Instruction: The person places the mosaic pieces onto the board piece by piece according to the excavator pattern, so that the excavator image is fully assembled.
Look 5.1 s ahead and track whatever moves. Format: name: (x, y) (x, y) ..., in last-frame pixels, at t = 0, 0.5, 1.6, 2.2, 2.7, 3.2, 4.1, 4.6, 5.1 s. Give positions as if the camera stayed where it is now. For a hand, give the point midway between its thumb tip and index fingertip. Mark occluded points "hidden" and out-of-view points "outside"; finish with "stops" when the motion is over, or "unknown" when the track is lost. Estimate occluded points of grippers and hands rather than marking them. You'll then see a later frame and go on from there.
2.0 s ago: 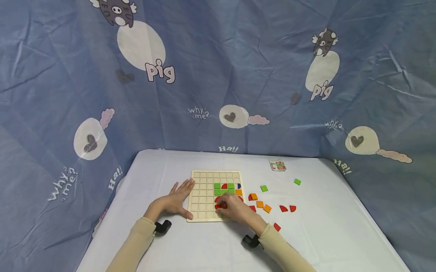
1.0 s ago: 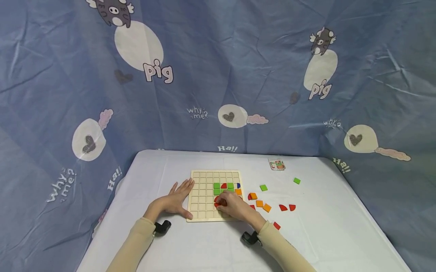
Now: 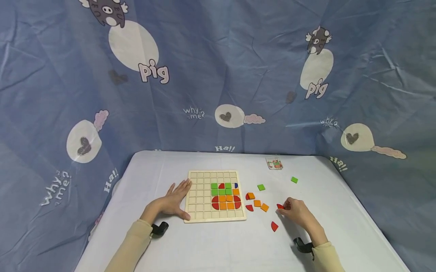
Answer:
red quarter-circle tile: (280, 206) (279, 204) (236, 185) (216, 178) stops
right hand: (276, 210) (273, 207) (233, 187) (211, 180) (210, 181) (211, 180) (246, 196) (246, 197) (245, 193)

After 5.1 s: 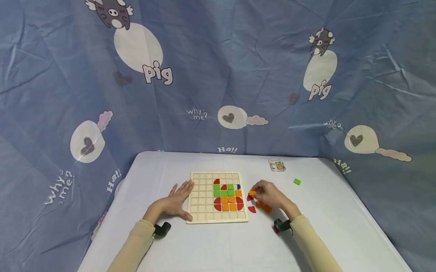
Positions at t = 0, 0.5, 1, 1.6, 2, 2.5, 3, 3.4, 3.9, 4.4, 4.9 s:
orange square tile: (252, 193) (231, 180) (224, 180) stops
right hand: (247, 194) (227, 181) (220, 181) (218, 181) (218, 181) (220, 181) (220, 182) (221, 180) (223, 179) (261, 192) (285, 206)

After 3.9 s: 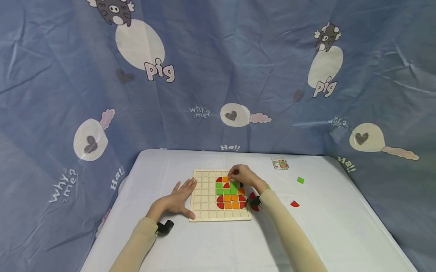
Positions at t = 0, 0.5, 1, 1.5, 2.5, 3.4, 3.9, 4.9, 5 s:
red quarter-circle tile: (294, 204) (295, 204) (295, 203) (290, 201) (258, 183) (233, 178) stops
right hand: (225, 177) (264, 190) (288, 204) (284, 200) (251, 186) (228, 179) (227, 180) (260, 198) (263, 204)

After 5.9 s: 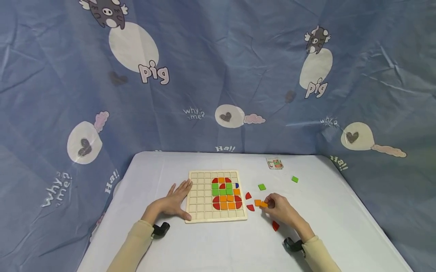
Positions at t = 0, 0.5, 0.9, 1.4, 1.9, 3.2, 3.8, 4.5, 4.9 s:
orange square tile: (264, 205) (235, 189) (213, 183) (207, 185) stops
green square tile: (262, 187) (262, 187) (262, 187) (262, 187) (262, 187) (261, 186) (255, 184) (206, 185) (200, 186)
right hand: (259, 206) (232, 190) (209, 185) (203, 186) (203, 187) (257, 187) (250, 186) (202, 186) (197, 187)

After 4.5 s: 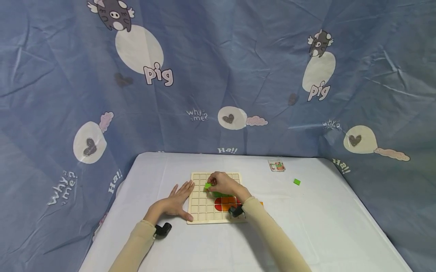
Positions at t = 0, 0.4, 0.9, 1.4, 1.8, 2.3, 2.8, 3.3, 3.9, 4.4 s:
red quarter-circle tile: (250, 197) (250, 197) (250, 197) (250, 197) (250, 197) (250, 197) (250, 197) (232, 187) (201, 186) (196, 188)
right hand: (204, 187) (199, 188) (198, 189) (211, 185) (238, 191) (244, 198) (245, 198) (228, 189) (197, 187) (192, 188)

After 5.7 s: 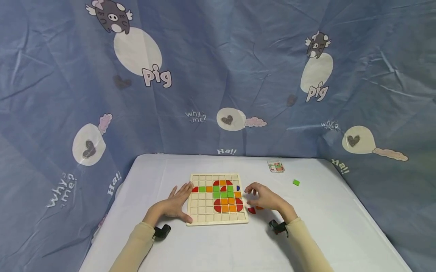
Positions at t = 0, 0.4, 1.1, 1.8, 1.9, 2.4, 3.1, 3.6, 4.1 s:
green square tile: (296, 182) (296, 182) (296, 182) (280, 183) (269, 184) (217, 194) (194, 195) stops
right hand: (241, 198) (258, 203) (291, 183) (275, 185) (265, 186) (213, 196) (190, 196) (191, 196) (223, 198)

